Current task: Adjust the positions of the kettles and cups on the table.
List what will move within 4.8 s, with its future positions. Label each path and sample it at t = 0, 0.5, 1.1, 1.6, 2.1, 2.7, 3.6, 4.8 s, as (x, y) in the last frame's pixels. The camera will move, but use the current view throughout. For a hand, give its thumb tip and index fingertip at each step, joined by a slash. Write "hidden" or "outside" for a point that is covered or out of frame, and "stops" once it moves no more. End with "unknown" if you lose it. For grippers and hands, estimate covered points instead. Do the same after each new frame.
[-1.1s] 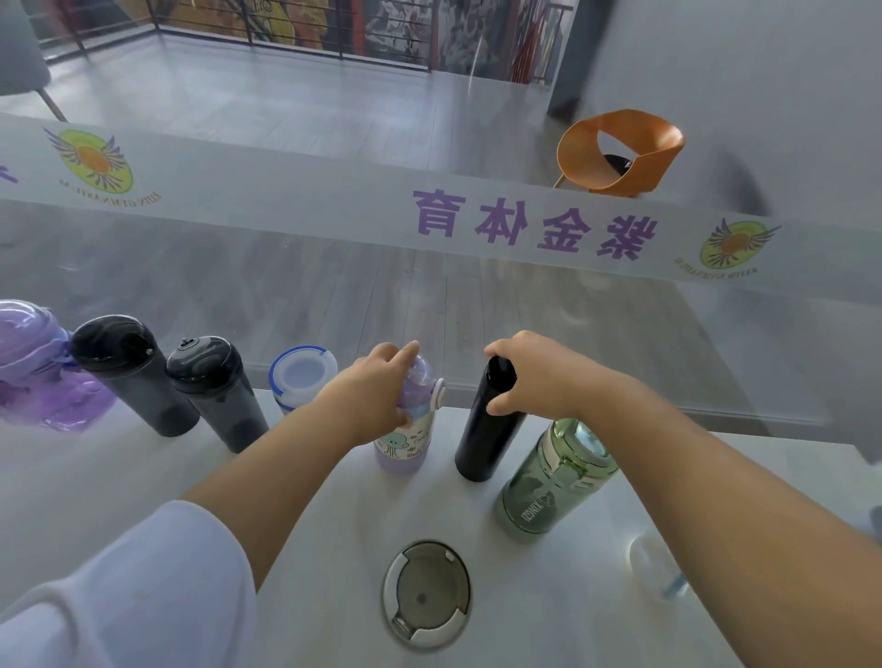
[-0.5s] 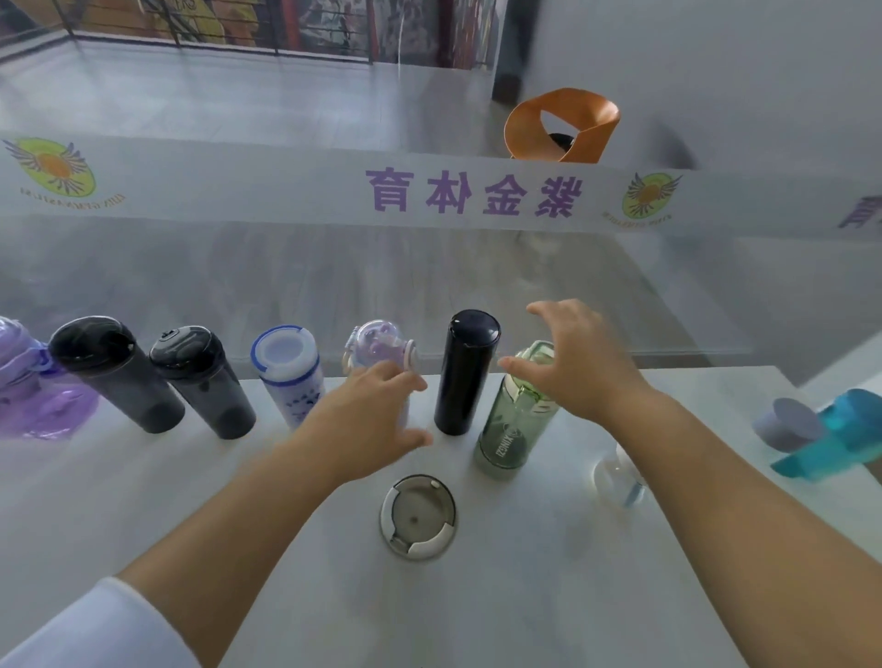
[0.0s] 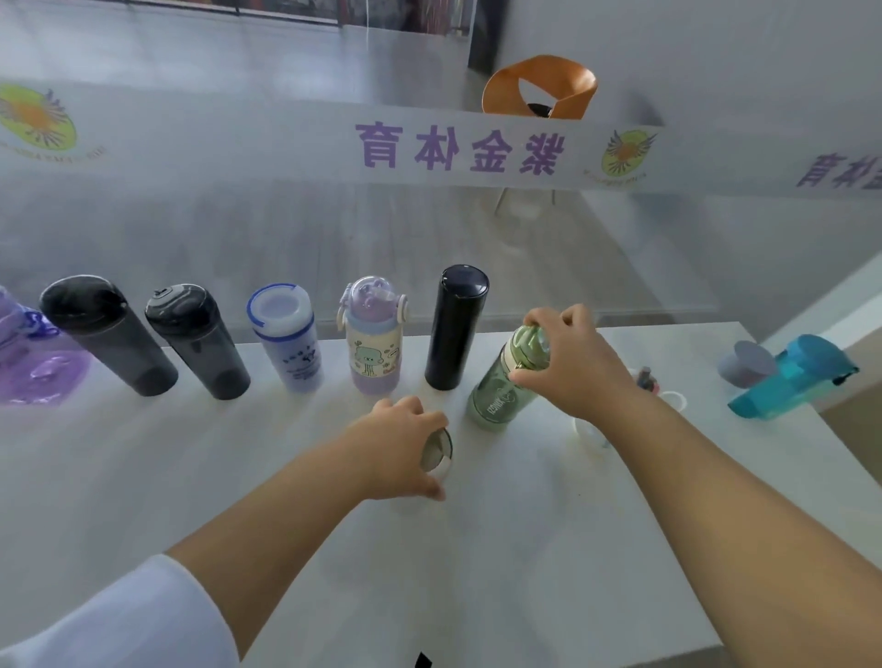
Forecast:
beige-lidded clear cup: (430, 455) (438, 438) (523, 368) (533, 350) (529, 351) (536, 347) (527, 347) (527, 347)
green translucent bottle: (507, 377) (532, 387) (597, 324) (613, 324) (613, 323) (616, 323) (620, 316) (620, 316)
white-lidded straw cup with ring: (620, 416) (620, 416) (620, 416) (620, 416) (620, 416) (620, 416) (611, 402) (658, 367)
clear bottle with gray cap: (735, 372) (735, 372) (735, 372) (735, 372) (735, 372) (735, 372) (737, 379) (766, 350)
left hand: (452, 489)/(451, 417) (459, 462)/(459, 399) (551, 372)/(535, 327) (567, 341)/(547, 305) (562, 344)/(547, 298) (572, 325)/(554, 298) (660, 427)/(641, 342) (727, 389)/(693, 348)
right hand: (510, 371)/(522, 324) (553, 385)/(554, 330) (624, 312)/(617, 264) (640, 308)/(629, 258) (639, 306)/(622, 252) (645, 305)/(626, 247) (743, 386)/(745, 328) (791, 350)/(774, 321)

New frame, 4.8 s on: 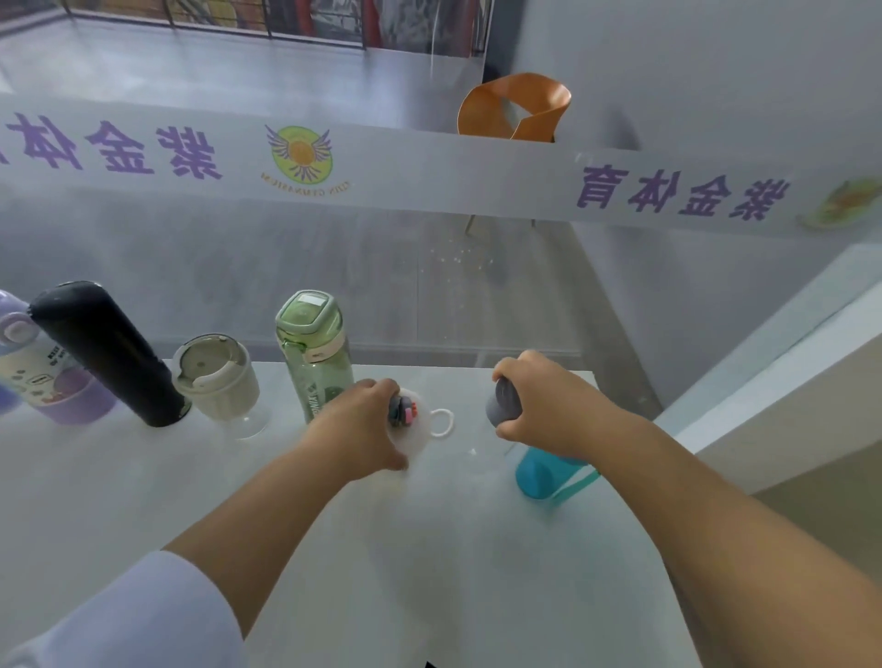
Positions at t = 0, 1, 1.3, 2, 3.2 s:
white-lidded straw cup with ring: (402, 423) (426, 392) stops
clear bottle with gray cap: (498, 417) (511, 392) stops
teal bottle with strap: (550, 470) (550, 470) (550, 470) (558, 452) (604, 409)
left hand: (412, 466)/(397, 406) (444, 414)/(418, 351) (433, 402)/(411, 360) (445, 461)/(436, 422) (491, 453)/(469, 424)
right hand: (492, 423)/(492, 380) (516, 383)/(519, 348) (517, 370)/(536, 325) (537, 441)/(576, 390) (598, 398)/(608, 360)

